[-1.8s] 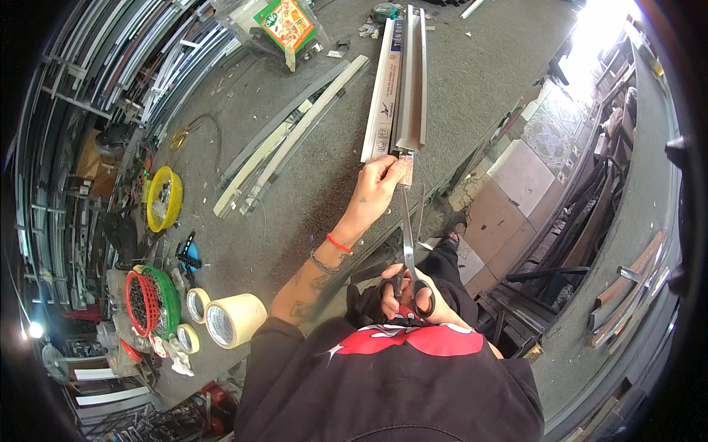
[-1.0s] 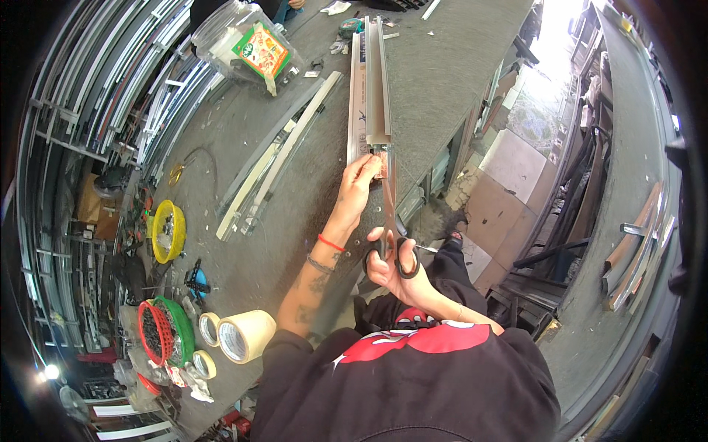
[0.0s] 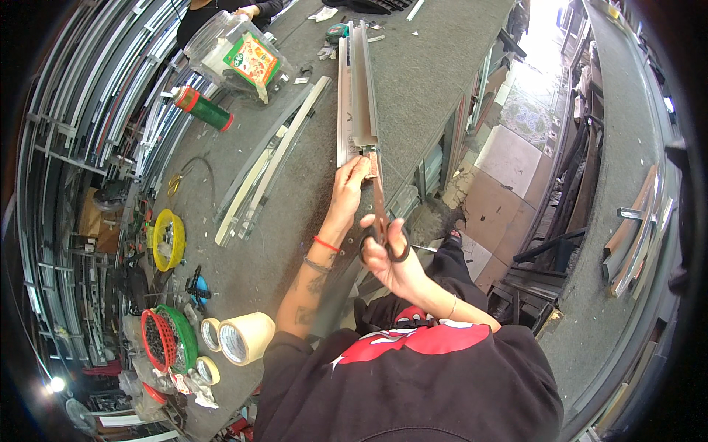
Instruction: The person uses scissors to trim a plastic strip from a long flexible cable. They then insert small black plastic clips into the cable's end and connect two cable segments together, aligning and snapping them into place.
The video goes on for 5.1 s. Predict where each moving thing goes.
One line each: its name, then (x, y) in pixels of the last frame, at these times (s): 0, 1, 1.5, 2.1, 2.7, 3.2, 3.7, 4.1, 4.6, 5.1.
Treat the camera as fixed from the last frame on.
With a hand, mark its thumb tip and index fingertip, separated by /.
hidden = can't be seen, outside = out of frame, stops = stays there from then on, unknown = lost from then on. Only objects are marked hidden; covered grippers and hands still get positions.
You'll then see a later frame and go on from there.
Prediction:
black-handled scissors: (381, 212) (445, 206) (439, 195) (426, 171) (423, 162) (396, 158) (401, 164) (398, 165) (426, 132) (339, 114)
pleated screen with white and grey rails: (356, 94) (360, 101) (361, 94) (365, 90) (360, 90) (360, 95) (360, 97) (361, 92) (365, 96) (371, 101)
left hand: (365, 158)/(371, 172) (401, 181)/(386, 182) (373, 170)/(383, 171) (373, 170)/(386, 188) (373, 171)/(387, 182) (376, 170)/(384, 189) (381, 172)/(387, 191) (380, 173)/(387, 191) (388, 248)/(399, 264) (373, 190)/(343, 194)
right hand: (402, 217)/(362, 223) (465, 228)/(441, 228) (476, 199)/(447, 222) (459, 158)/(432, 202) (450, 161)/(428, 183) (415, 151)/(403, 176) (417, 175)/(413, 186) (412, 173)/(414, 185) (464, 153)/(439, 155) (366, 131)/(333, 105)

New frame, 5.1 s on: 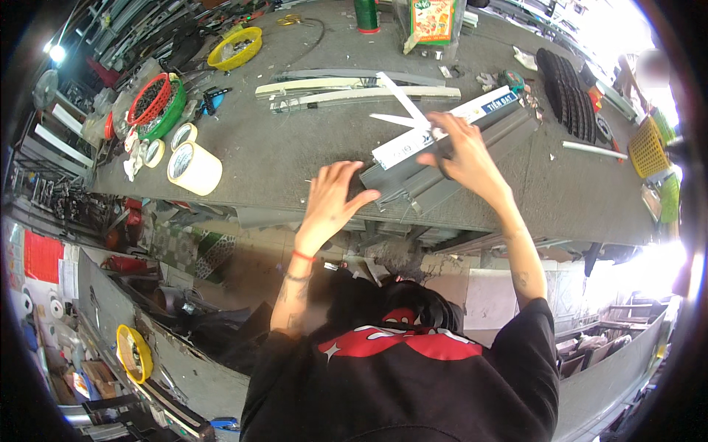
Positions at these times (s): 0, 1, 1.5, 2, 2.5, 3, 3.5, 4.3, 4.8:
black-handled scissors: (425, 126) (427, 120) (363, 242) (329, 232) (328, 231) (331, 227) (335, 227) (367, 213) (373, 215)
pleated screen with white and grey rails: (454, 149) (456, 144) (451, 138) (445, 139) (445, 140) (447, 140) (448, 140) (469, 152) (466, 151)
left hand: (375, 195)/(358, 170) (371, 202)/(380, 171) (371, 191)/(404, 183) (372, 186)/(403, 186) (376, 190)/(405, 183) (375, 187)/(404, 182) (376, 187)/(404, 183) (454, 161)/(456, 138) (454, 156)/(454, 141)
right hand: (423, 160)/(430, 116) (433, 136)/(428, 103) (329, 261)/(346, 237) (305, 235)/(313, 226) (304, 237)/(312, 228) (308, 235)/(315, 226) (312, 235)/(319, 225) (346, 213)/(344, 218) (356, 213)/(353, 215)

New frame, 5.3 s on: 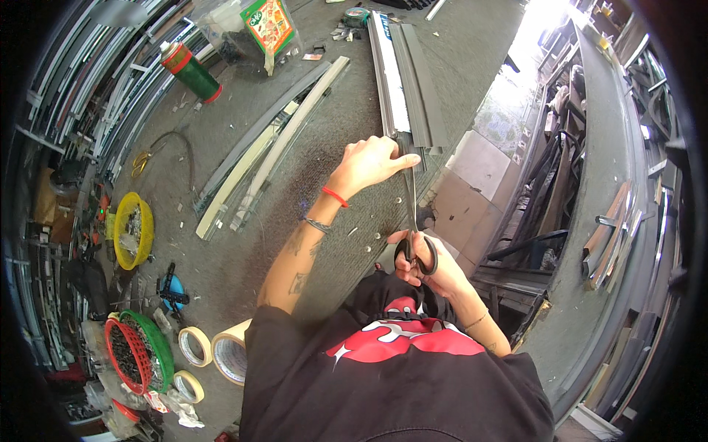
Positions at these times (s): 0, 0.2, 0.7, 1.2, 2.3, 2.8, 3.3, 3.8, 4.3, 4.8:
black-handled scissors: (415, 223) (407, 229) (400, 232) (396, 209) (404, 226) (463, 199) (444, 170) (454, 180) (454, 184) (439, 149)
left hand: (419, 162)/(387, 166) (405, 164)/(382, 171) (392, 163)/(378, 170) (389, 164)/(378, 169) (394, 169)/(376, 166) (399, 176)/(376, 162) (404, 183)/(384, 166) (396, 186)/(378, 171) (380, 172)/(368, 171) (365, 171)/(360, 164)
right hand: (416, 230)/(392, 243) (407, 239)/(387, 251) (396, 249)/(384, 258) (397, 216)/(378, 233) (412, 224)/(383, 245) (492, 215)/(460, 237) (466, 176)/(452, 200) (478, 183)/(464, 211) (471, 195)/(462, 212) (463, 131)/(460, 181)

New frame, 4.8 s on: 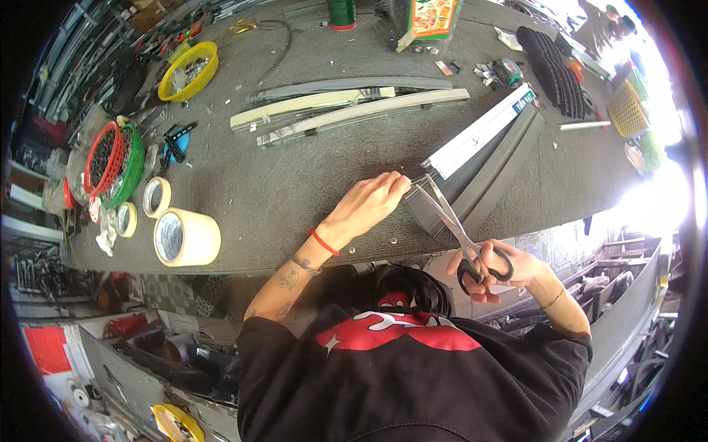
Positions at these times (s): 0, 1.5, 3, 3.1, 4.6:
black-handled scissors: (462, 238) (438, 210) (562, 230) (560, 230) (551, 160)
pleated screen with white and grey rails: (486, 152) (483, 150) (503, 154) (503, 154) (440, 172)
left hand: (396, 194)/(397, 186) (404, 212)/(406, 206) (472, 212)/(455, 155) (486, 193)/(468, 138) (440, 214)/(438, 152)
right hand: (492, 245)/(454, 274) (471, 207)/(432, 253) (543, 236)/(537, 216) (534, 237)/(537, 216) (570, 142)/(572, 139)

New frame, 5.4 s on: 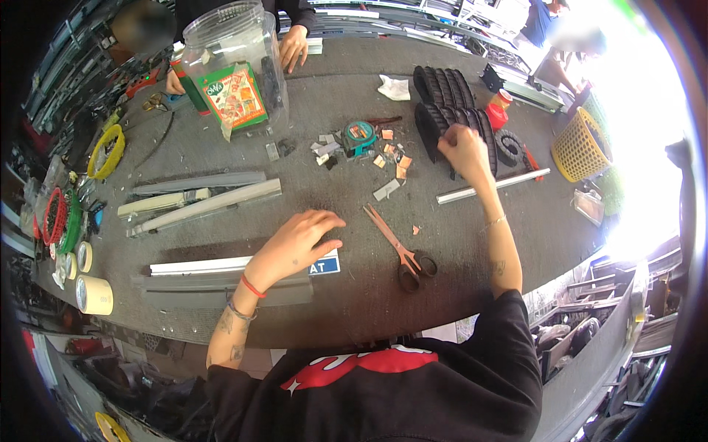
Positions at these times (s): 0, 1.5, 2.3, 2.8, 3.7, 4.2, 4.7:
clear plastic jar with green label: (236, 75) (236, 75) (236, 75) (236, 75) (238, 77) (243, 97) (257, 115)
black flexible cable chain segment: (427, 130) (406, 131) (405, 130) (410, 128) stops
left hand: (341, 246)/(339, 226) (329, 254)/(330, 240) (339, 254)/(337, 241) (348, 250)/(338, 241) (248, 68)/(232, 29) (245, 155)/(241, 131) (246, 104)/(264, 72)
right hand: (441, 143)/(447, 141) (399, 156)/(409, 137) (410, 157)/(414, 136) (417, 149)/(419, 132) (418, 152)/(422, 137) stops

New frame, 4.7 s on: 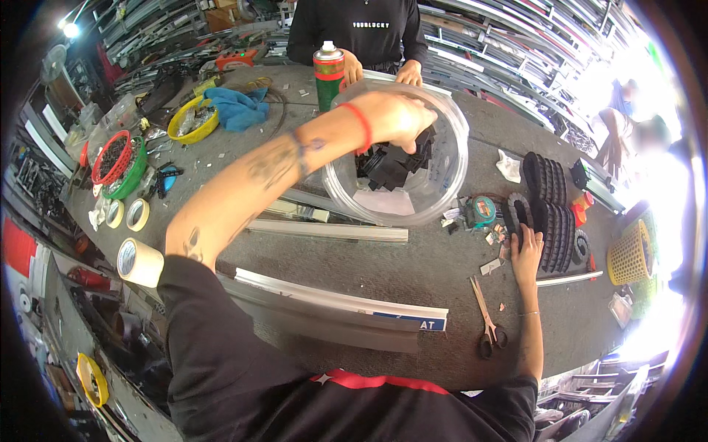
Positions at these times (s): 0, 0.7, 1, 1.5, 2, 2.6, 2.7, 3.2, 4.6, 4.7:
clear plastic jar with green label: (396, 155) (390, 127) (392, 130) (382, 133) (393, 108) (399, 108) stops
black flexible cable chain segment: (518, 213) (516, 215) (517, 213) (516, 212) (517, 212) (569, 301) (545, 314) (466, 298) (500, 258) (497, 262)
small black plastic end clip: hidden hidden hidden hidden hidden (460, 102) (461, 195) (452, 257) (449, 243) (448, 243)
left hand: (404, 148)/(425, 120) (387, 125)/(397, 124) (398, 130)/(408, 127) (397, 149)/(409, 144) (418, 81)/(416, 62) (457, 102)/(472, 82) (461, 184)/(477, 161) (452, 248)/(467, 270) (450, 257)/(470, 219) (447, 258)/(467, 217)
right hand: (516, 236)/(523, 225) (514, 235)/(520, 224) (514, 235)/(521, 224) (512, 235)/(520, 224) (513, 234)/(521, 225) (575, 318)/(573, 303) (543, 332)/(544, 314) (429, 342)/(427, 318) (483, 276)/(503, 223) (480, 273)/(498, 224)

